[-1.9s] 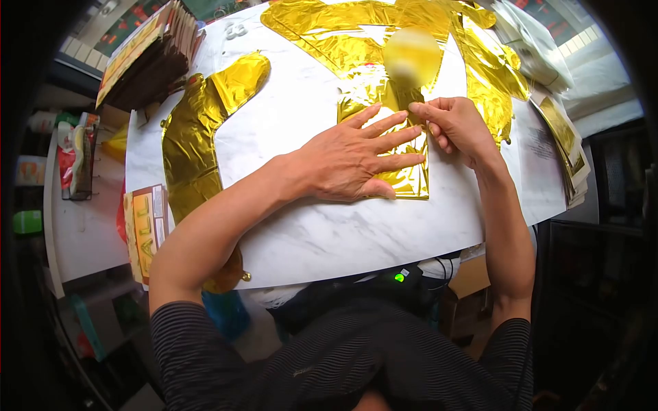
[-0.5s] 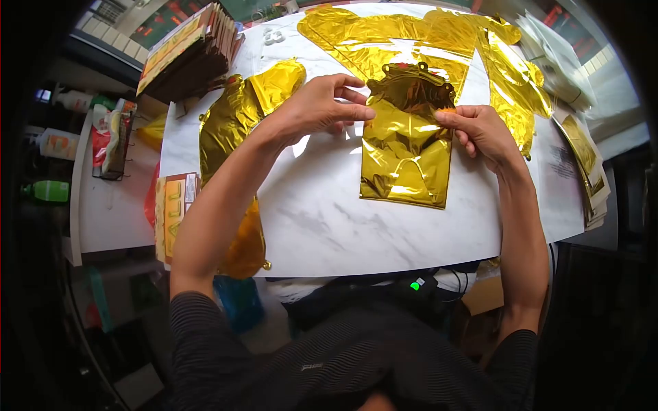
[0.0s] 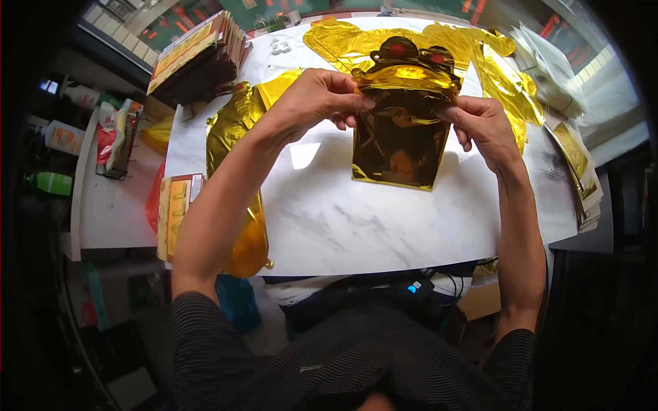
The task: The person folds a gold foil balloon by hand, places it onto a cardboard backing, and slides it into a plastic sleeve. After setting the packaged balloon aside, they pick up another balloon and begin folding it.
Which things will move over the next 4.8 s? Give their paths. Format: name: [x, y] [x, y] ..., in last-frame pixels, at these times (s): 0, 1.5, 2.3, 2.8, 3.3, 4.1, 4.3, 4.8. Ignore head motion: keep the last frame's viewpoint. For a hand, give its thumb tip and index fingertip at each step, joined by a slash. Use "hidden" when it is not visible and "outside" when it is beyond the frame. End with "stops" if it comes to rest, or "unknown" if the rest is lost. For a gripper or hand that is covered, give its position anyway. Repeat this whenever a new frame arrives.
gold foil balloon: [403, 118] [389, 248] [387, 247] [388, 247] [388, 248] [389, 241] [389, 233] [395, 220]
left hand: [371, 106]/[359, 107] [350, 273]/[359, 263] [343, 275]/[341, 253] [339, 274]/[344, 255] [339, 274]/[343, 258] [349, 269]/[360, 262] [349, 267]/[360, 258] [357, 247]/[349, 230]
right hand: [437, 107]/[439, 121] [435, 261]/[425, 256] [431, 261]/[424, 255] [431, 261]/[426, 255] [432, 259]/[424, 254] [438, 254]/[428, 250] [440, 251]/[434, 250] [432, 234]/[436, 237]

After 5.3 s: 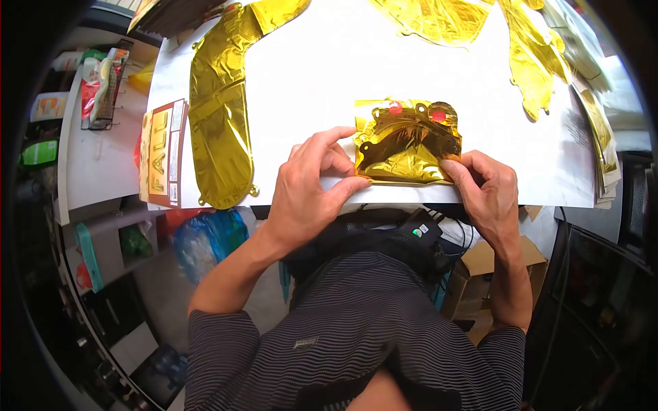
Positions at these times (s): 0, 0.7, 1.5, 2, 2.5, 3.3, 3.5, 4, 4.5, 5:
gold foil balloon: [407, 143] [406, 145] [405, 147] [404, 144] [406, 144] [402, 142] [403, 143] [404, 144] [404, 161] [408, 172]
left hand: [356, 179]/[351, 129] [360, 171]/[354, 132] [357, 165]/[353, 123] [412, 231]/[425, 151] [409, 228]/[426, 155] [402, 222]/[434, 166] [398, 220]/[433, 165] [402, 229]/[422, 147] [401, 247]/[425, 171] [392, 215]/[398, 200]
right hand: [452, 163]/[454, 167] [452, 154]/[460, 171] [448, 158]/[461, 172] [445, 159]/[457, 173] [459, 155]/[472, 158] [431, 221]/[438, 173] [432, 215]/[442, 167] [453, 195]/[448, 171] [445, 208]/[437, 192] [446, 217]/[439, 209]

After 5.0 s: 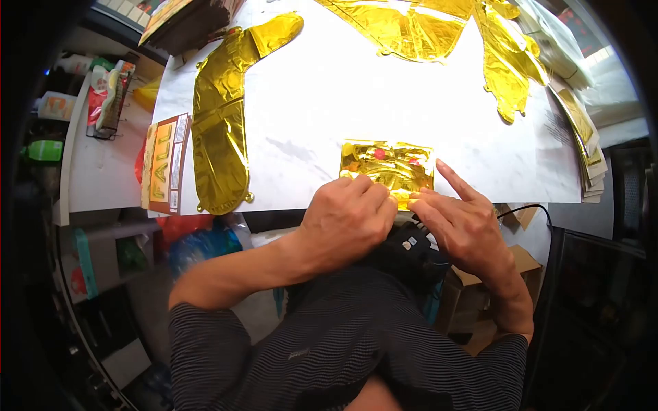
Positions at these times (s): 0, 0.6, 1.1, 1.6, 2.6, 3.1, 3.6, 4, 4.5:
gold foil balloon: [388, 175] [421, 198] [426, 205] [417, 212] [415, 207] [415, 205] [423, 205] [419, 205] [461, 195]
left hand: [376, 216]/[380, 202] [414, 174]/[408, 182] [423, 186]/[412, 191] [436, 166]/[422, 170] [390, 202]/[374, 202] [389, 203]/[372, 200] [391, 193]/[382, 190] [383, 202]/[385, 181] [215, 116]/[203, 108]
right hand: [426, 213]/[418, 205] [453, 212]/[428, 193] [437, 217]/[430, 198] [426, 221]/[423, 198] [433, 211]/[422, 201] [437, 217]/[423, 206] [434, 210]/[428, 196] [429, 209]/[425, 196] [464, 209]/[469, 187]

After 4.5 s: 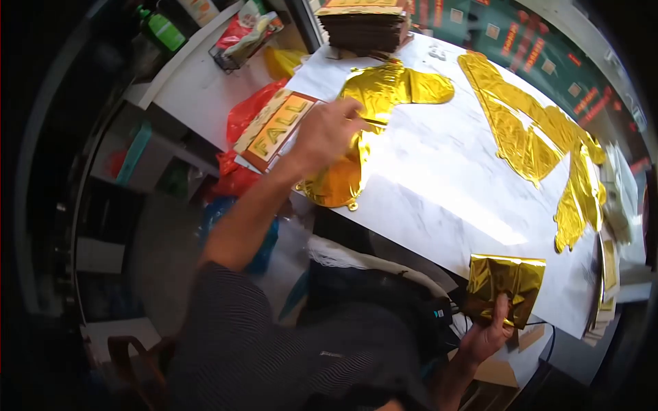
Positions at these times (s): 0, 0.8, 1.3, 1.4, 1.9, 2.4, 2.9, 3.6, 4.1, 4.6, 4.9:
gold foil balloon: [504, 290] [498, 272] [520, 286] [527, 295] [524, 297] [527, 278] [528, 253] [527, 260] [532, 273] [532, 282] [529, 289]
cardboard backing card printed FALL: [276, 128] [277, 117] [388, 129] [444, 194] [484, 193] [480, 202] [477, 216] stops
small white ribbon coil: hidden hidden hidden hidden hidden hidden hidden [452, 55] [485, 200] [481, 209] [481, 209]
left hand: [369, 128]/[358, 113] [251, 103]/[248, 103] [323, 74]/[334, 71] [411, 121]/[417, 131] [454, 172]/[479, 129] [465, 169]/[476, 160] [461, 83]/[462, 77] [449, 58]/[443, 57] [470, 200]/[468, 195] [457, 205]/[467, 203] [460, 176]/[466, 165]
right hand: [502, 301]/[512, 287] [495, 284]/[501, 272] [518, 299]/[527, 285] [522, 306]/[533, 292] [523, 310]/[534, 299] [529, 293]/[538, 281] [528, 268]/[537, 257] [522, 273]/[533, 260] [532, 286]/[542, 273] [529, 297]/[533, 280] [526, 306]/[534, 290]

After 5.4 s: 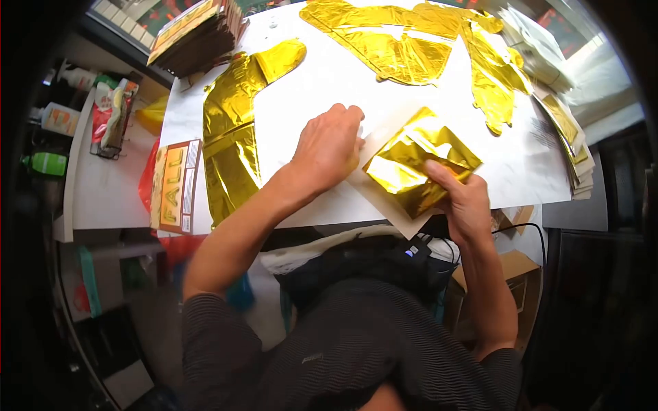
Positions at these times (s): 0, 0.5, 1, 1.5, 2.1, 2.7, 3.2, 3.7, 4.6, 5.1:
gold foil balloon: [422, 162] [410, 168] [412, 166] [413, 165] [408, 165] [419, 165] [436, 186] [441, 204] [493, 244] [497, 245]
cardboard backing card printed FALL: [409, 173] [409, 173] [411, 169] [410, 164] [405, 165] [416, 164] [433, 188] [441, 200] [492, 239] [497, 243]
left hand: [358, 140]/[358, 125] [385, 146]/[368, 128] [391, 148]/[381, 136] [404, 150]/[401, 138] [398, 153]/[390, 139] [408, 153]/[401, 133] [423, 168]/[411, 138] [439, 190]/[434, 154] [538, 154]/[540, 141] [540, 159]/[538, 155]
right hand: [431, 165]/[427, 162] [415, 163]/[415, 167] [417, 170]/[416, 170] [417, 167]/[416, 164] [420, 175]/[422, 168] [431, 206]/[454, 169] [458, 210]/[455, 192] [453, 216]/[447, 201] [494, 253]/[501, 239] [497, 257]/[504, 241]

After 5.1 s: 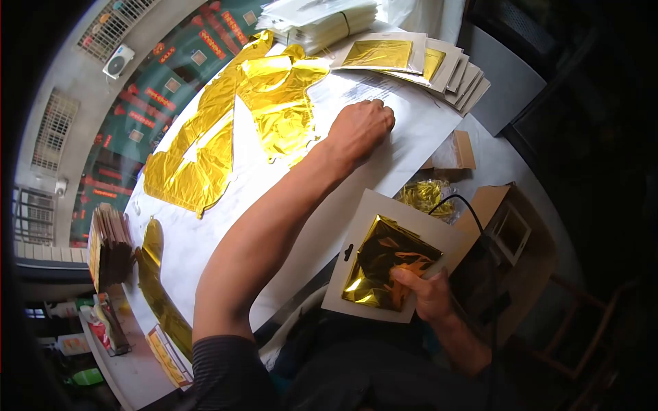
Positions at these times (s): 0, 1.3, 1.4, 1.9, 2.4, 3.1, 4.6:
gold foil balloon: [390, 263] [390, 270] [386, 275] [363, 267] [340, 265] [342, 261] [313, 273]
cardboard backing card printed FALL: [391, 258] [389, 265] [385, 270] [363, 264] [342, 262] [344, 260] [312, 274]
clear plastic sleeve: [382, 101] [367, 104] [309, 125] [232, 291] [237, 286] [233, 277] [228, 226]
left hand: [381, 127]/[377, 123] [304, 112]/[303, 102] [249, 163]/[246, 146] [261, 302]/[256, 303] [268, 316]/[265, 311] [270, 309]/[267, 309] [251, 235]/[247, 235]
right hand: [397, 274]/[397, 251] [397, 281]/[394, 259] [394, 286]/[391, 264] [373, 281]/[380, 257] [349, 274]/[354, 257] [351, 270]/[360, 245] [321, 282]/[325, 268]

